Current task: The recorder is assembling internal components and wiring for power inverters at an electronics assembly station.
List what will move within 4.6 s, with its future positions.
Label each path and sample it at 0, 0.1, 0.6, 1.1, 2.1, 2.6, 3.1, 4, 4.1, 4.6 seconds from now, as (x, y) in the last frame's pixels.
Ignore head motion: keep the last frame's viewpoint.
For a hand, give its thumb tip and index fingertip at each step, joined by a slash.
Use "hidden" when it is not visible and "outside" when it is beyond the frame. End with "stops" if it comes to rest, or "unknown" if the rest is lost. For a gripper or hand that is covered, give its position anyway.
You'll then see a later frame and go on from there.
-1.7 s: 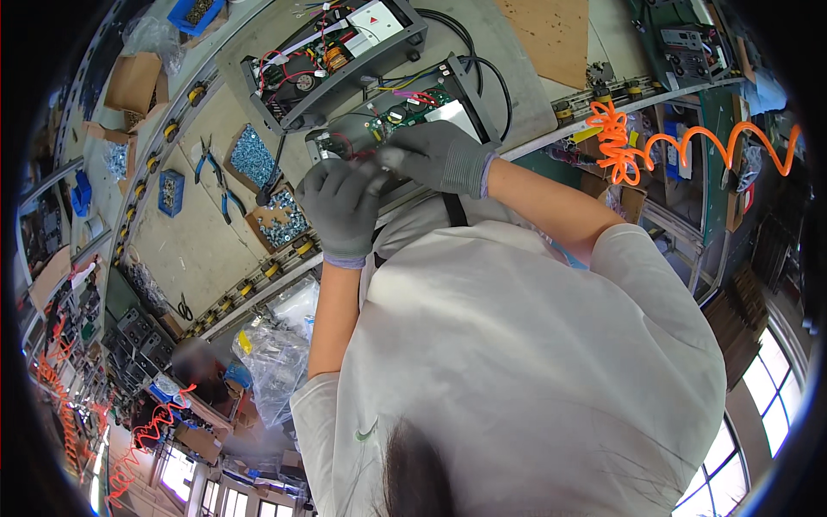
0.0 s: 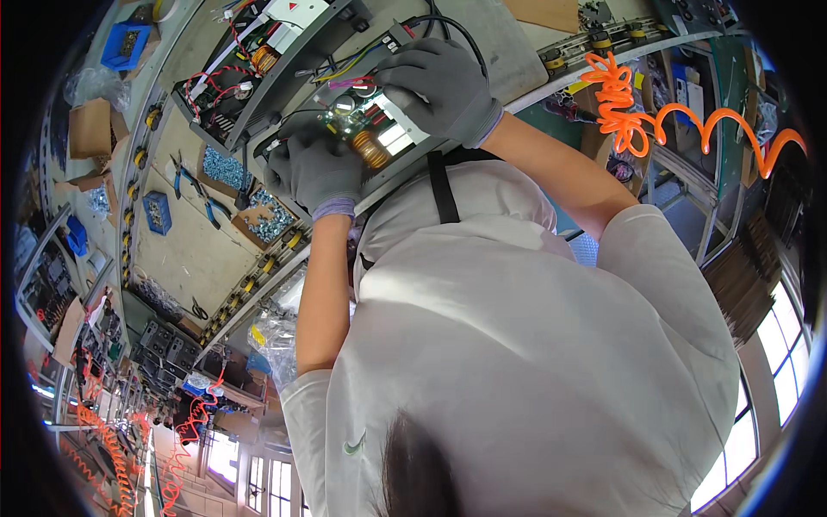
left hand: (341, 143)/(329, 142) (341, 151)/(326, 146) (337, 149)/(327, 143) (343, 143)/(328, 138) (337, 150)/(327, 155) (344, 148)/(324, 142) (339, 149)/(328, 148) stops

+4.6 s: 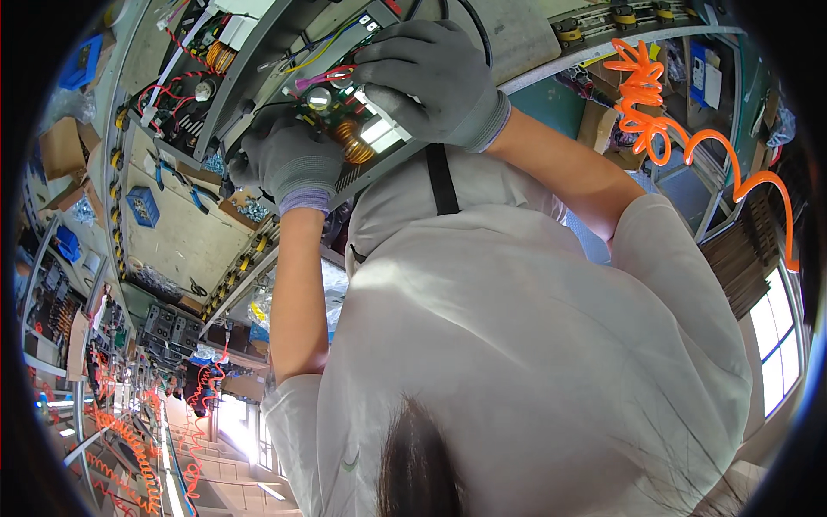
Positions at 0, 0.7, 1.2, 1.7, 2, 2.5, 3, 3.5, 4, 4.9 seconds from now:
white ribbon cable: hidden hidden (286, 159) (282, 197) (282, 188) (283, 174) stops
left hand: (317, 137)/(307, 135) (313, 148)/(299, 143) (315, 142)/(290, 129) (281, 176)/(274, 159) (275, 166)/(267, 156) (278, 182)/(251, 169) (279, 182)/(251, 169) (281, 182)/(253, 166) (282, 178)/(252, 165) (278, 172)/(244, 162)
right hand: (374, 93)/(362, 75) (325, 111)/(316, 96) (297, 127)/(292, 105) (265, 131)/(255, 127) (289, 141)/(277, 138) (265, 126)/(259, 118) (268, 131)/(264, 123) (266, 125)/(258, 120) (254, 122)/(235, 132) (256, 127)/(249, 113)

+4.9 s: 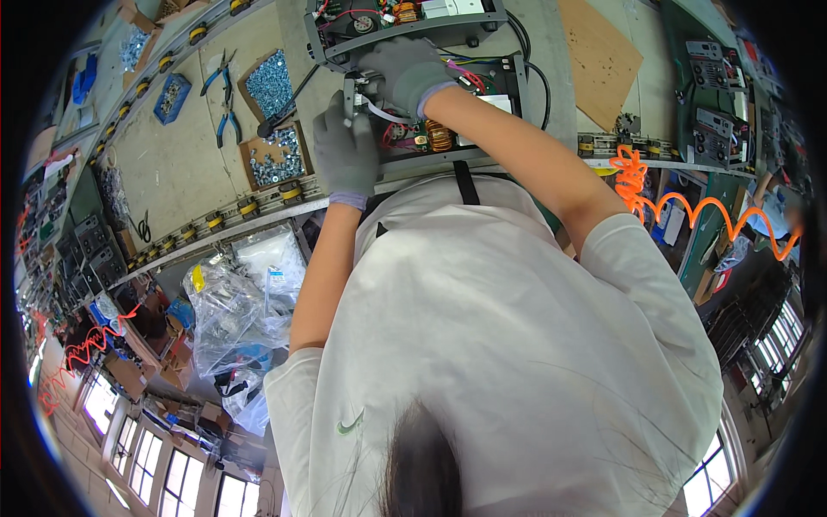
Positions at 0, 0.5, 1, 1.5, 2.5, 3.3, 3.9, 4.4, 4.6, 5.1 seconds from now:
open gray inverter chassis: (437, 114) (437, 114) (437, 114) (437, 114) (437, 114) (437, 114) (443, 139) (440, 145) stops
white ribbon cable: (382, 114) (363, 136) (365, 124) (368, 110) (365, 107) (390, 133) (413, 157) stops
yellow, blue and black wire bundle: (461, 58) (461, 58) (461, 58) (461, 58) (461, 58) (450, 59) (467, 78) (464, 82) (461, 88) (463, 89)
left hand: (361, 121)/(338, 96) (338, 140)/(341, 126) (360, 130)/(354, 115) (368, 138)/(330, 106) (362, 147)/(336, 110) (432, 71)/(414, 59) (453, 97)/(437, 86) (454, 109)/(448, 89) (440, 106)/(438, 79) (444, 105)/(447, 84)
right hand: (369, 79)/(369, 68) (364, 137)/(362, 132) (369, 120)/(368, 115) (374, 118)/(379, 110) (366, 125)/(365, 117) (474, 74)/(466, 66) (483, 103)/(475, 95) (487, 110)/(479, 103) (491, 113)/(493, 110) (493, 113)/(500, 111)

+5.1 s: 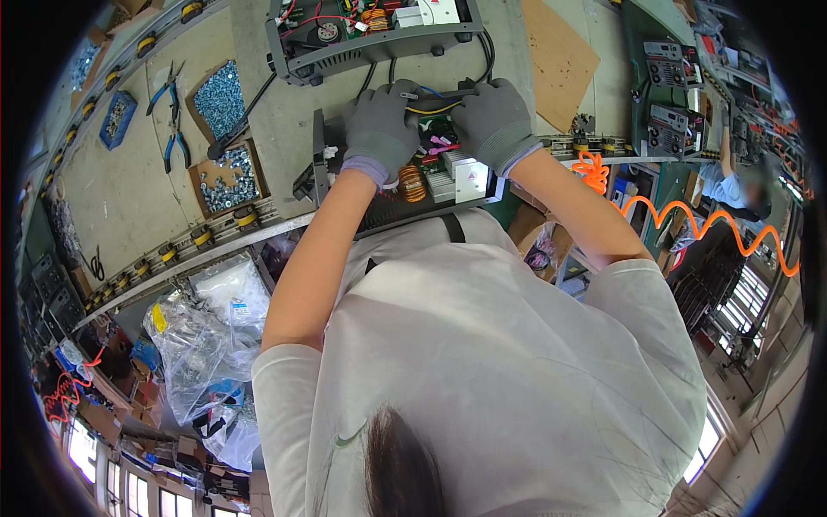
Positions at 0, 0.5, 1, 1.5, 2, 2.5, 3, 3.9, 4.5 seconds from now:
open gray inverter chassis: (407, 165) (408, 158) (399, 136) (400, 137) (403, 133) (407, 133) stops
yellow, blue and black wire bundle: (432, 102) (424, 92) (411, 75) (419, 64) (418, 70) (420, 74) (420, 66) (427, 69) (433, 67)
left hand: (409, 118)/(412, 96) (402, 112)/(403, 83) (393, 82)/(382, 65) (399, 87)/(398, 75) (395, 95)/(383, 85) (396, 73)/(378, 72) (404, 67)/(396, 61) (411, 71)/(401, 69) (407, 66)/(407, 56)
right hand: (460, 126)/(467, 124) (457, 115)/(459, 111) (444, 78)/(441, 69) (437, 68)/(445, 64) (461, 77)/(461, 68) (466, 81)/(470, 72) (442, 80)/(450, 73) (456, 91)/(462, 79) (466, 86)/(469, 75)

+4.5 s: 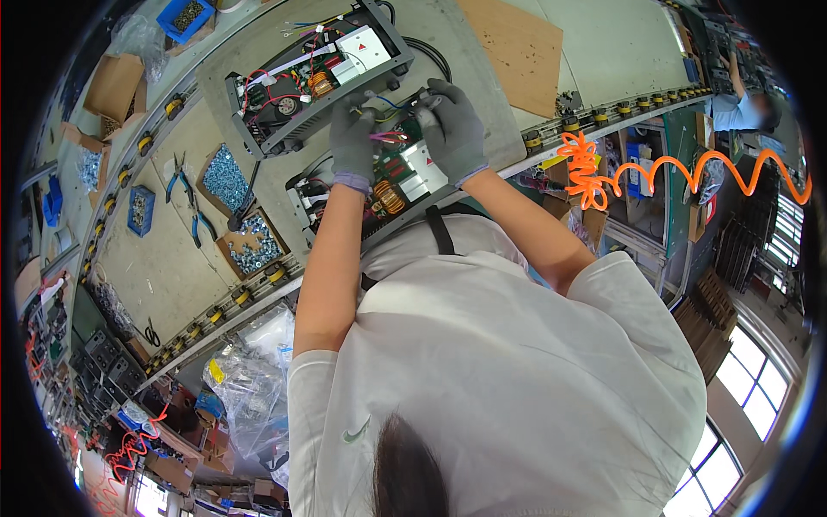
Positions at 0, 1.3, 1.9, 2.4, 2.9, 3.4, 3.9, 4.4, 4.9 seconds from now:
yellow, blue and black wire bundle: (389, 105) (404, 109) (414, 106) (421, 104) (416, 108) (412, 112) (415, 110) (409, 110) (372, 122)
left hand: (367, 110)/(365, 101) (403, 113)/(401, 111) (412, 117)/(408, 111) (417, 114)/(414, 108) (430, 129)/(428, 108) (408, 122)/(407, 113) (410, 119)/(406, 113) (407, 118)/(406, 112) (362, 151)/(360, 137)
right hand: (421, 113)/(421, 102) (435, 128)/(434, 118) (437, 125)/(436, 116) (437, 128)/(437, 119) (436, 115)/(440, 109) (442, 116)/(456, 95) (439, 126)/(451, 106) (438, 125)/(450, 107) (392, 145)/(388, 129)

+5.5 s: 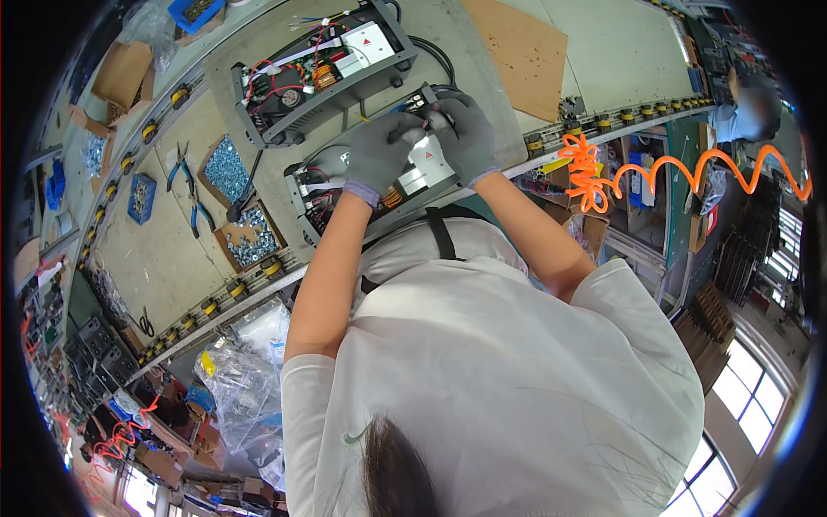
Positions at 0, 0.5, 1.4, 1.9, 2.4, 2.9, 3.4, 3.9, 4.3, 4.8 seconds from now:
red wires with pink connectors: (421, 128) (425, 130) (411, 119) (405, 105) (404, 106) (411, 102) (419, 99) (417, 104) stops
left hand: (421, 135)/(418, 122) (418, 126)/(417, 115) (396, 118)/(397, 107) (392, 116)/(399, 101) (397, 108)/(395, 102) (414, 113)/(415, 102) (443, 123)/(439, 113) (428, 126)/(425, 117) (406, 118)/(404, 110) (398, 124)/(399, 112)
right hand: (432, 118)/(435, 111) (434, 118)/(435, 112) (441, 116)/(444, 107) (439, 116)/(441, 107) (437, 116)/(440, 107) (437, 127)/(439, 110) (452, 110)/(452, 106) (438, 109)/(441, 99) (428, 119)/(440, 93) (429, 116)/(435, 94)

